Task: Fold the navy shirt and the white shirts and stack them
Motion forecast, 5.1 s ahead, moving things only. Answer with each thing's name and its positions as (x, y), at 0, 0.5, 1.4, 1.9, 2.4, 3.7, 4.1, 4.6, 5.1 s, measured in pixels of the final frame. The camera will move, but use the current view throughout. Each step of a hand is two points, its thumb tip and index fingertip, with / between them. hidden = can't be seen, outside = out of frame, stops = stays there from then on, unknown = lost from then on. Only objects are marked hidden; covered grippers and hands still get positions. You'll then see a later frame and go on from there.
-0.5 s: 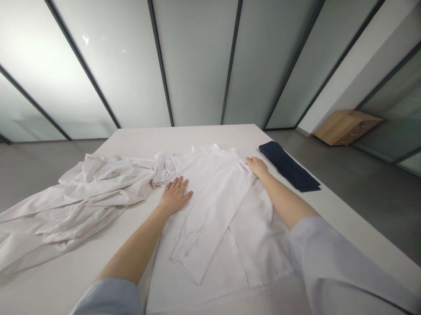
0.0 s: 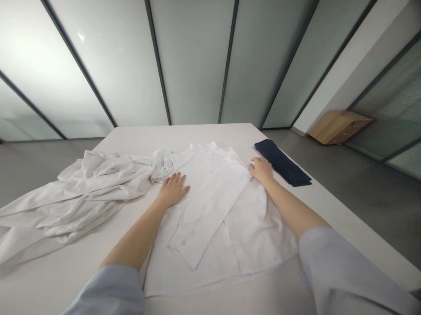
white button-up shirt: (212, 201) (208, 200) (209, 201) (209, 201) (208, 201) (208, 200) (207, 201) (204, 201) (208, 202)
left hand: (188, 187)/(185, 177) (183, 184)/(180, 174) (189, 186)/(185, 176) (192, 191)/(184, 176) (185, 184)/(180, 174) (185, 188)/(188, 170) (181, 184)/(179, 165) (187, 185)/(187, 164) (176, 182)/(177, 168)
right hand: (250, 165)/(250, 162) (231, 174)/(234, 166) (226, 177)/(227, 170) (224, 179)/(228, 170) (225, 180)/(228, 171) (225, 180)/(227, 171) (220, 178)/(219, 170) (213, 163)/(209, 163) (252, 169)/(250, 170)

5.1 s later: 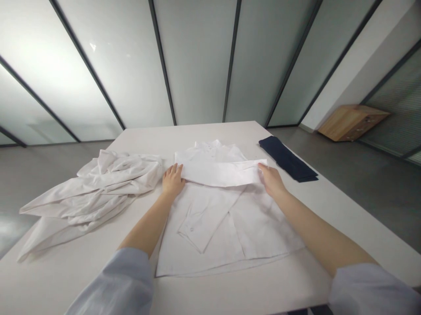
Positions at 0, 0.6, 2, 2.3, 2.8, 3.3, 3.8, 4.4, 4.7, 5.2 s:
left hand: (181, 179)/(182, 165) (166, 176)/(175, 166) (191, 179)/(184, 169) (186, 174)/(181, 165) (192, 187)/(190, 178) unknown
right hand: (256, 165)/(254, 167) (264, 191)/(258, 186) (245, 184)/(244, 178) (242, 184)/(244, 179) (235, 176)/(235, 168) stops

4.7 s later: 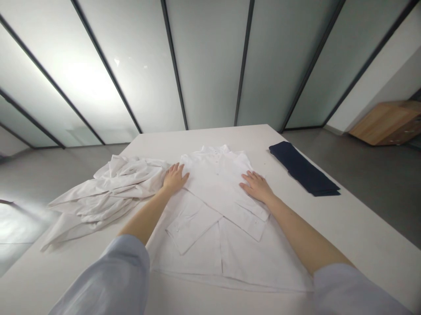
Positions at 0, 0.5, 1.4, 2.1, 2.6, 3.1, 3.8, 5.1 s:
white button-up shirt: (218, 206) (219, 205) (217, 213) (217, 221) (216, 222) (218, 223) (217, 222) (217, 227)
left hand: (187, 174)/(182, 166) (189, 179)/(184, 171) (195, 179)/(188, 176) (195, 182)/(191, 173) (195, 174)/(189, 166) (193, 175)/(188, 168) (198, 162)/(198, 160) (207, 173)/(202, 165)
right hand: (241, 184)/(241, 176) (241, 184)/(242, 176) (239, 182)/(243, 171) (235, 182)/(243, 173) (234, 173)/(239, 165) (248, 165)/(251, 165) (232, 161)/(230, 160) (221, 172)/(227, 164)

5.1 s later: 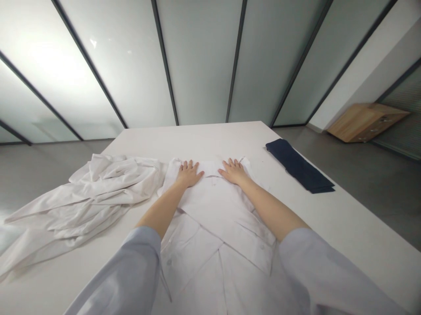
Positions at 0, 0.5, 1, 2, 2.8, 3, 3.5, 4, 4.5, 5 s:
white button-up shirt: (215, 227) (214, 225) (214, 200) (211, 179) (209, 179) (209, 179) (209, 179) (209, 177) (209, 168) (209, 166)
left hand: (203, 172)/(197, 163) (207, 182)/(199, 172) (206, 171)/(198, 162) (198, 175)/(192, 166) (184, 189)/(181, 180) (185, 188)/(182, 185) (183, 189)/(181, 190) (185, 189)/(182, 189) (194, 199)/(190, 183) (197, 201)/(195, 192)
right hand: (218, 170)/(223, 162) (217, 168)/(222, 160) (218, 174)/(223, 166) (224, 177)/(227, 170) (235, 180)/(237, 179) (233, 182)/(236, 184) (232, 185)/(231, 184) (224, 191)/(225, 184) (223, 191)/(222, 184) (216, 210)/(213, 191)

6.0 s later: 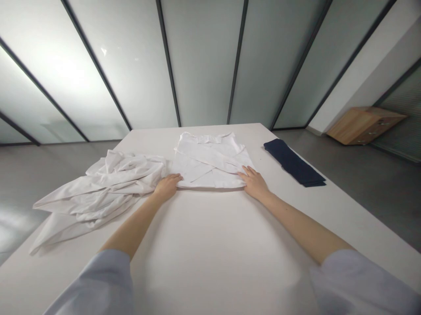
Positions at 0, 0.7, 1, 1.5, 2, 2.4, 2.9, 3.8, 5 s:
white button-up shirt: (210, 162) (213, 175) (215, 183) (215, 186) (213, 176) (212, 177) (212, 176) (211, 175) (216, 179)
left hand: (173, 186)/(183, 179) (166, 185)/(168, 189) (174, 168)/(177, 168) (170, 173)/(174, 168) (173, 156)/(174, 155) (183, 151)/(183, 149) (193, 173)/(189, 165) (189, 187)/(181, 177) (207, 193)/(202, 182)
right hand: (246, 184)/(236, 175) (269, 185)/(263, 189) (250, 165)/(243, 165) (254, 169)/(250, 167) (246, 151)/(246, 150) (238, 150)/(238, 146) (232, 170)/(234, 163) (236, 183)/(238, 174) (230, 176)/(231, 168)

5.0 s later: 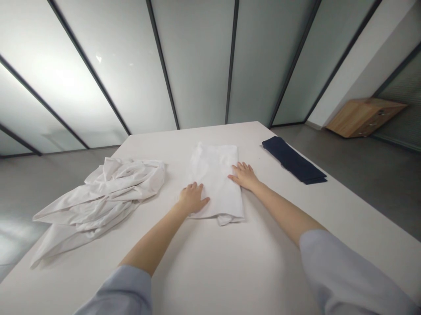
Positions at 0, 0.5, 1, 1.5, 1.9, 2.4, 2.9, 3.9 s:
white button-up shirt: (215, 180) (216, 185) (215, 189) (214, 191) (214, 191) (214, 190) (213, 179) (209, 170)
left hand: (208, 195)/(202, 184) (198, 180)/(193, 174) (198, 173)/(188, 169) (194, 176)/(186, 165) (199, 181)/(198, 171) (199, 181)/(198, 173) (192, 160)/(191, 159) (184, 190)/(190, 181)
right hand: (229, 176)/(231, 168) (236, 171)/(238, 170) (232, 173)/(233, 163) (234, 176)/(230, 166) (236, 178)/(229, 166) (235, 177)/(230, 168) (235, 158)/(235, 157) (234, 185)/(227, 175)

